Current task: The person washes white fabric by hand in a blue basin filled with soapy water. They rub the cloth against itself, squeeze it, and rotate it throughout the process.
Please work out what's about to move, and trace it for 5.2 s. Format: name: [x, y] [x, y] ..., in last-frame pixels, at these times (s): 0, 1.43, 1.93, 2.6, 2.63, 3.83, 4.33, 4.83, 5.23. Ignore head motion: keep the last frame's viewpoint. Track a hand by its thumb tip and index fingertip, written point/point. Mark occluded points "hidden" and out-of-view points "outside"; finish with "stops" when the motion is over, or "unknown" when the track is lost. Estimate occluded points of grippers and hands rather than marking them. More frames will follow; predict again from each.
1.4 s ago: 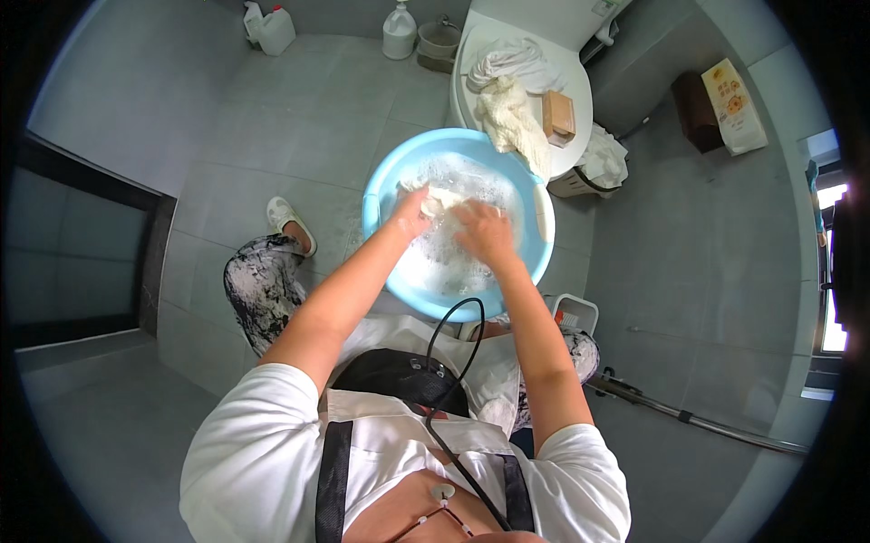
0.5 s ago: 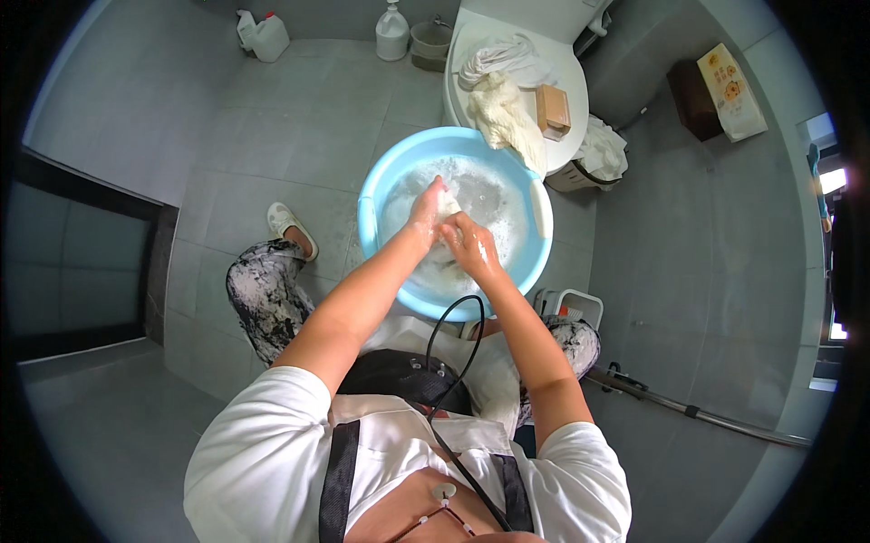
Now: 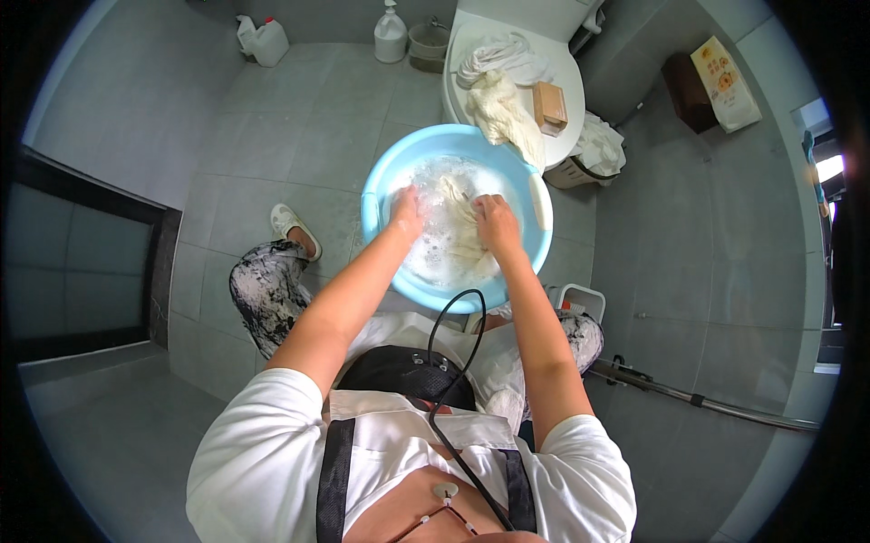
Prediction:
wet off-white garment: [457, 217] [472, 207] [460, 224] [444, 207] [443, 209] [491, 172] [454, 217] [451, 231] [440, 222]
left hand: [418, 184]/[419, 185] [435, 182]/[433, 153] [437, 227]/[440, 205] [436, 176]/[442, 172] [438, 177]/[444, 174] [448, 105]/[451, 115] [432, 226]/[439, 188] [433, 235]/[433, 220] [430, 190]/[432, 185]
right hand: [478, 212]/[480, 204] [510, 198]/[509, 188] [477, 230]/[483, 223] [440, 217]/[454, 193] [439, 216]/[452, 194] [587, 131]/[581, 132] [472, 238]/[471, 200] [463, 225]/[459, 214] [462, 224]/[463, 212]

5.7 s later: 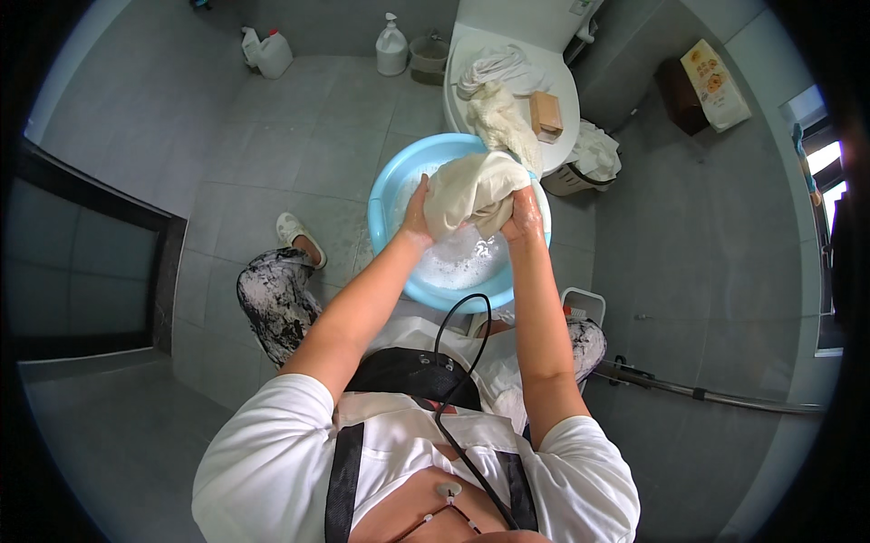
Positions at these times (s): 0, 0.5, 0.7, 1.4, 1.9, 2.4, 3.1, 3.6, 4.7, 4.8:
wet off-white garment: [473, 191] [462, 197] [463, 202] [460, 219] [452, 210] [455, 211] [480, 192] [518, 107] [463, 208] [460, 223]
left hand: [428, 174]/[456, 177] [448, 160]/[469, 173] [456, 162]/[472, 178] [436, 188]/[447, 200] [435, 241]/[441, 200] [432, 232]/[432, 224] [448, 143]/[447, 139] [488, 3]/[491, 5] [436, 239]/[436, 231] [434, 242]/[433, 237]
right hand: [503, 172]/[498, 158] [454, 222]/[463, 195] [452, 217]/[462, 198] [491, 193]/[494, 195] [471, 241]/[469, 213] [476, 234]/[474, 232] [522, 168]/[522, 169] [607, 61]/[603, 61] [470, 249]/[473, 245] [472, 252]/[473, 251]

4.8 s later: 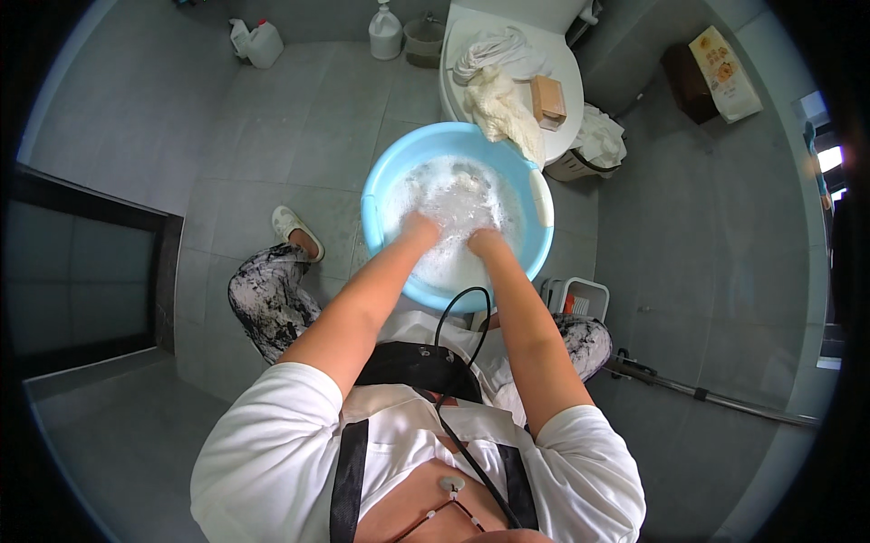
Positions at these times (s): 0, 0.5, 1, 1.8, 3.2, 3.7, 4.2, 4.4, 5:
wet off-white garment: [458, 210] [461, 211] [490, 124] [453, 207] [481, 130] [475, 207] [449, 209] [444, 210] [452, 204]
left hand: [432, 232]/[430, 226] [434, 184]/[438, 176] [485, 24]/[483, 17] [429, 219]/[435, 203] [419, 176]/[425, 178] [414, 167]/[422, 174] [407, 174]/[409, 173] [407, 193]/[408, 192] [432, 167]/[459, 174]
right hand: [471, 241]/[472, 239] [497, 194]/[492, 184] [569, 106]/[579, 66] [465, 218]/[466, 202] [570, 51]/[555, 47] [534, 172]/[528, 175] [454, 241]/[448, 202] [455, 232]/[456, 211] [434, 218]/[438, 207]

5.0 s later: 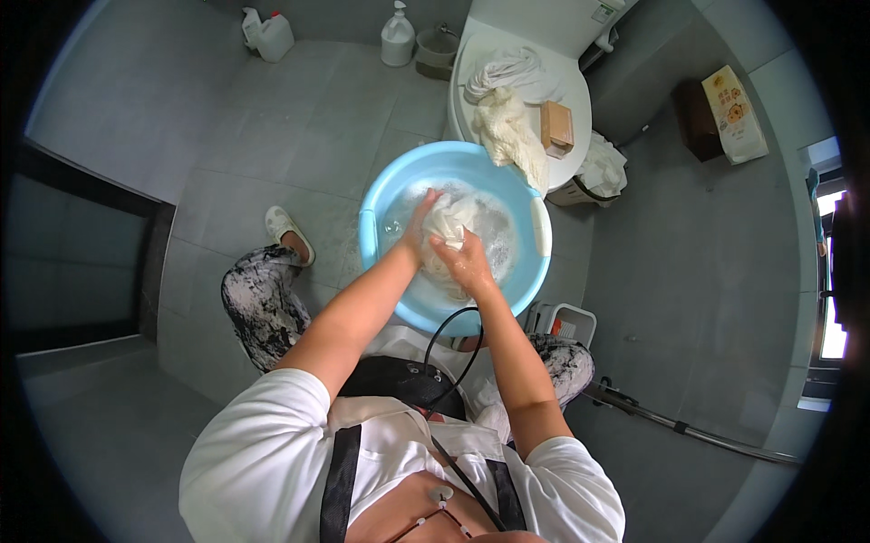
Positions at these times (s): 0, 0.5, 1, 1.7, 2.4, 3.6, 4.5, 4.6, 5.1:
wet off-white garment: [450, 224] [453, 239] [453, 212] [448, 251] [442, 225] [443, 218] [443, 252] [454, 234] [443, 220]
left hand: [434, 185]/[460, 194] [443, 210]/[459, 211] [421, 192]/[420, 179] [420, 203]/[427, 207] [445, 190]/[464, 196] [417, 198]/[422, 195] [425, 237]/[426, 220] [430, 229]/[430, 214] [435, 185]/[450, 192]
right hand: [432, 238]/[436, 226] [461, 209]/[470, 213] [479, 223]/[491, 204] [456, 235]/[461, 225] [453, 212]/[452, 213] [462, 227]/[462, 228] [463, 244]/[469, 240] [474, 228]/[477, 222] [432, 229]/[446, 213]

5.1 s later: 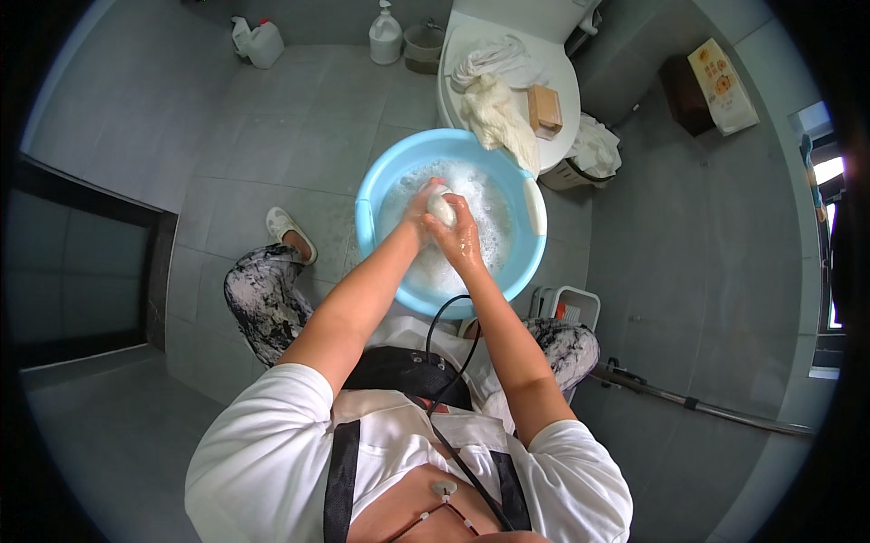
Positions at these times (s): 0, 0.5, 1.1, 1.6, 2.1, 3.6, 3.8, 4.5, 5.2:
wet off-white garment: [440, 208] [457, 220] [476, 167] [456, 223] [454, 221] [473, 187] [475, 190] [476, 198] [457, 211]
left hand: [431, 174]/[447, 181] [448, 184]/[457, 193] [453, 101]/[454, 102] [432, 227]/[437, 188] [421, 238]/[421, 231] [455, 150]/[474, 157] [468, 155]/[482, 167] [460, 173]/[462, 186] [434, 218]/[431, 184]
right hand: [429, 216]/[443, 200] [474, 191]/[483, 198] [541, 135]/[548, 133] [479, 234]/[476, 199] [474, 244]/[474, 241] [460, 213]/[483, 184] [458, 209]/[479, 185] [511, 173]/[493, 177] [483, 227]/[476, 206]

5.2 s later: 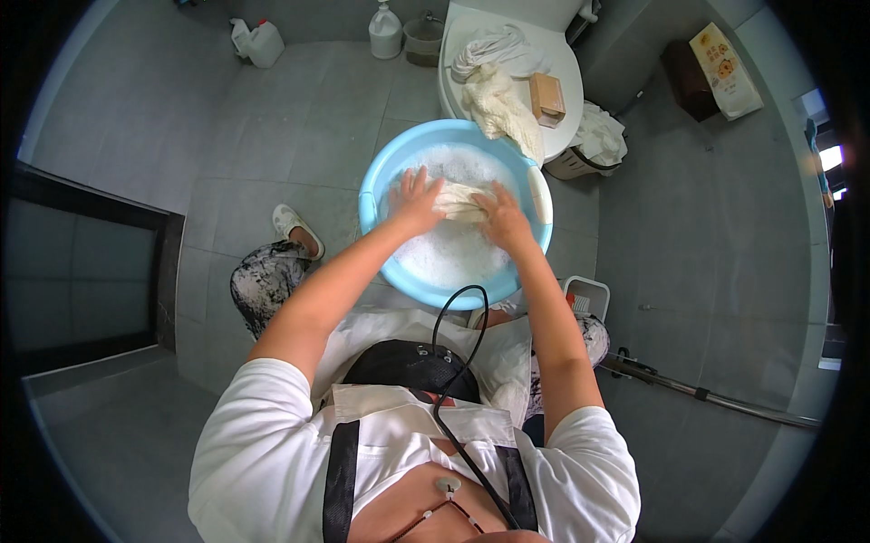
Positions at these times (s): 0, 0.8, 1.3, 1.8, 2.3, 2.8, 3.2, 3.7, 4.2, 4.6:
wet off-white garment: [461, 202] [457, 210] [464, 193] [470, 182] [461, 187] [470, 201] [459, 203] [470, 209] [459, 208] [481, 147]
left hand: [438, 210]/[434, 176] [433, 205]/[427, 186] [428, 170]/[451, 166] [465, 142]/[478, 153] [460, 153]/[466, 161] [452, 185]/[449, 172] [428, 208]/[441, 193] [424, 235]/[430, 229] [430, 177]/[430, 169] [444, 65]/[444, 53]
right hand: [488, 217]/[480, 197] [478, 223]/[479, 209] [483, 182]/[482, 158] [454, 205]/[476, 177] [465, 175]/[475, 171] [512, 175]/[492, 170] [480, 202]/[476, 192] [475, 231]/[472, 226] [493, 194]/[495, 189] [553, 89]/[557, 79]

